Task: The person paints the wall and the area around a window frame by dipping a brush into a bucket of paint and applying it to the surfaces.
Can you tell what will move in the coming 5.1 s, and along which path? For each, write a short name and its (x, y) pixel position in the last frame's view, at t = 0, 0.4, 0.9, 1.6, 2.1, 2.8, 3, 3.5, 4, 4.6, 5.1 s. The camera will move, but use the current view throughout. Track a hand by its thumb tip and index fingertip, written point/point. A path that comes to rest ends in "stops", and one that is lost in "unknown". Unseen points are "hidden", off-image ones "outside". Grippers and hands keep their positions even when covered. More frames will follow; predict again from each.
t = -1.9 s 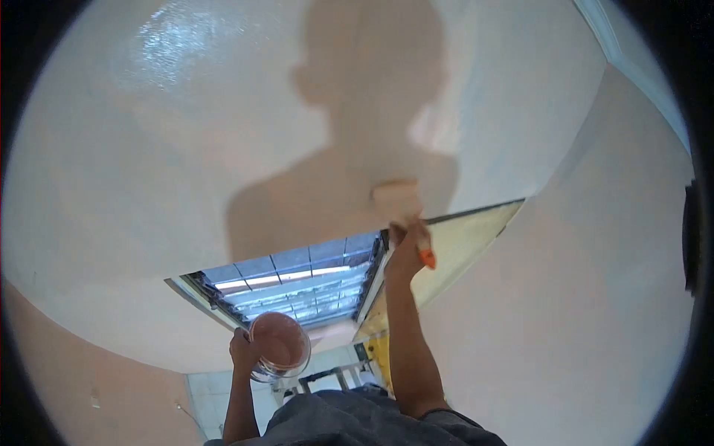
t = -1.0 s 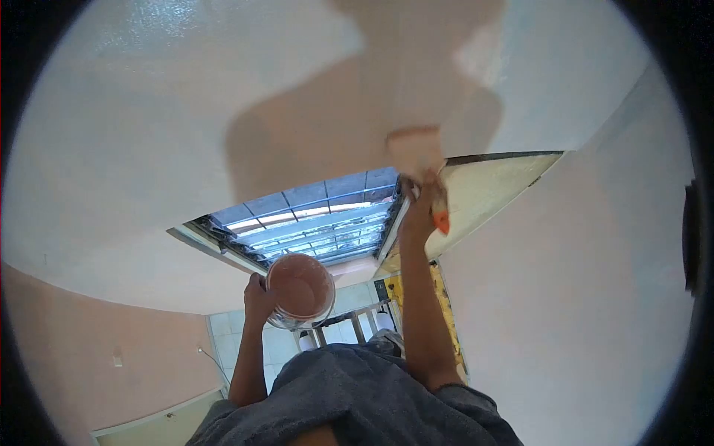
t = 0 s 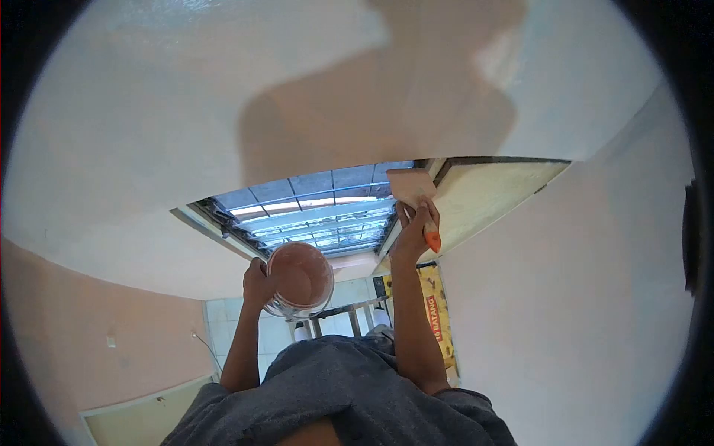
wide paintbrush with orange-tipped handle: (417, 201) (455, 144) (417, 168) (436, 83) (425, 88) (394, 221) (375, 241) (329, 266) (331, 268) (352, 270) (380, 263)
small bucket of pink paint: (299, 279) (295, 276) (296, 280) (290, 270) (293, 272) (302, 272) (306, 268) (319, 269) (326, 273) (329, 266) (333, 256)
left hand: (276, 274)/(264, 272) (272, 273)/(261, 271) (276, 270)/(264, 268) (271, 260)/(257, 263) (270, 265)/(258, 264) (278, 263)/(267, 261) (285, 262)/(270, 257) (295, 263)/(286, 256) (302, 267)/(293, 257) (307, 258)/(298, 252) (309, 249)/(298, 247)
right hand: (425, 201)/(424, 195) (467, 153)/(465, 145) (428, 170)/(427, 164) (447, 94)/(445, 87) (444, 81)/(440, 79) (398, 230)/(396, 218) (389, 248)/(388, 235) (323, 262)/(328, 252) (328, 258)/(335, 256) (360, 273)/(359, 264) (401, 269)/(398, 261)

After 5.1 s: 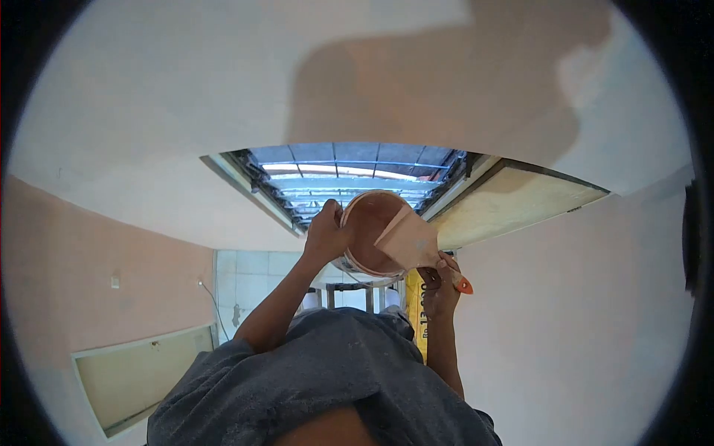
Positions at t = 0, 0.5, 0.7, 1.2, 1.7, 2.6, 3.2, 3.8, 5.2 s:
wide paintbrush with orange-tipped handle: (421, 251) (500, 171) (571, 79) (482, 166) (511, 114) (495, 148) (551, 130) (489, 137) (541, 62)
small bucket of pink paint: (374, 234) (380, 227) (370, 233) (330, 240) (327, 233) (324, 229) (332, 223) (335, 227) (325, 237)
left hand: (351, 223)/(339, 218) (357, 211)/(337, 213) (342, 219)/(326, 217) (307, 226)/(293, 221) (299, 221)/(286, 221) (299, 216)/(285, 216) (307, 209)/(295, 207) (312, 214)/(298, 211) (307, 221)/(290, 226)
right hand: (441, 262)/(438, 253) (526, 207)/(523, 187) (599, 125)/(588, 105) (496, 178)/(498, 172) (524, 132)/(521, 122) (503, 163)/(502, 154) (567, 157)/(561, 140) (507, 145)/(508, 139) (557, 82)/(549, 73)

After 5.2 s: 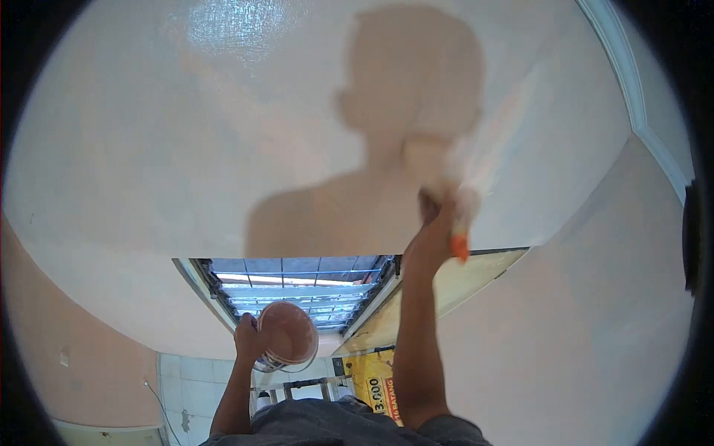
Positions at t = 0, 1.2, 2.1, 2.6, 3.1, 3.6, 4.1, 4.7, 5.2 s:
wide paintbrush with orange-tipped handle: (441, 184) (403, 223) (408, 192) (370, 253) (429, 217) (429, 249) (505, 185) (432, 261) (427, 282)
small bucket of pink paint: (286, 336) (287, 332) (285, 334) (282, 337) (281, 335) (289, 337) (289, 337) (294, 340) (304, 343)
left hand: (270, 323)/(255, 327) (268, 325)/(255, 322) (266, 325)/(253, 324) (263, 330)/(252, 328) (261, 326)/(250, 324) (271, 325)/(257, 326) (269, 327)/(255, 327) (278, 325)/(262, 327) (286, 330)/(271, 327)
right hand: (450, 196)/(447, 189) (418, 220)/(416, 216) (426, 192)/(421, 188) (375, 267)/(375, 260) (451, 228)/(446, 219) (437, 261)/(436, 253) (515, 201)/(507, 190) (446, 259)/(442, 257) (435, 289)/(434, 283)

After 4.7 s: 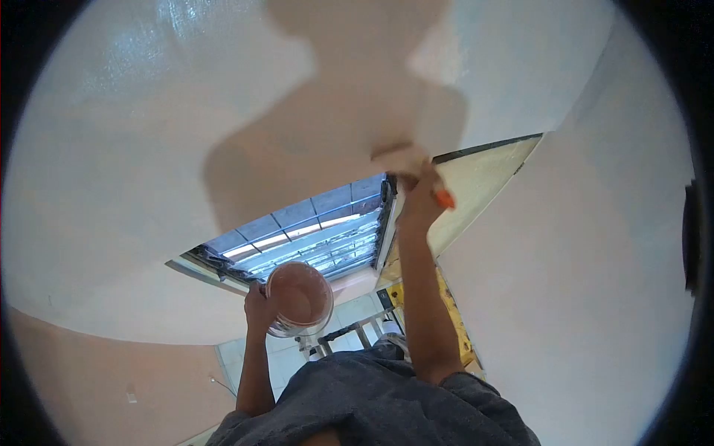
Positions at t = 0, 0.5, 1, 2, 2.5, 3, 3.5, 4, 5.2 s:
wide paintbrush with orange-tipped handle: (414, 171) (424, 195) (470, 104) hidden (459, 107) outside outside (418, 106) hidden
left hand: (277, 288)/(264, 294) (288, 290)/(273, 292) (285, 287)/(270, 290) (291, 280)/(273, 280) (290, 276)/(272, 277) (290, 280)/(274, 280) (283, 282)/(268, 279) (284, 287)/(267, 285) (279, 286)/(262, 286)
right hand: (429, 164)/(427, 163) (434, 201)/(433, 195) (490, 115)/(482, 112) unknown

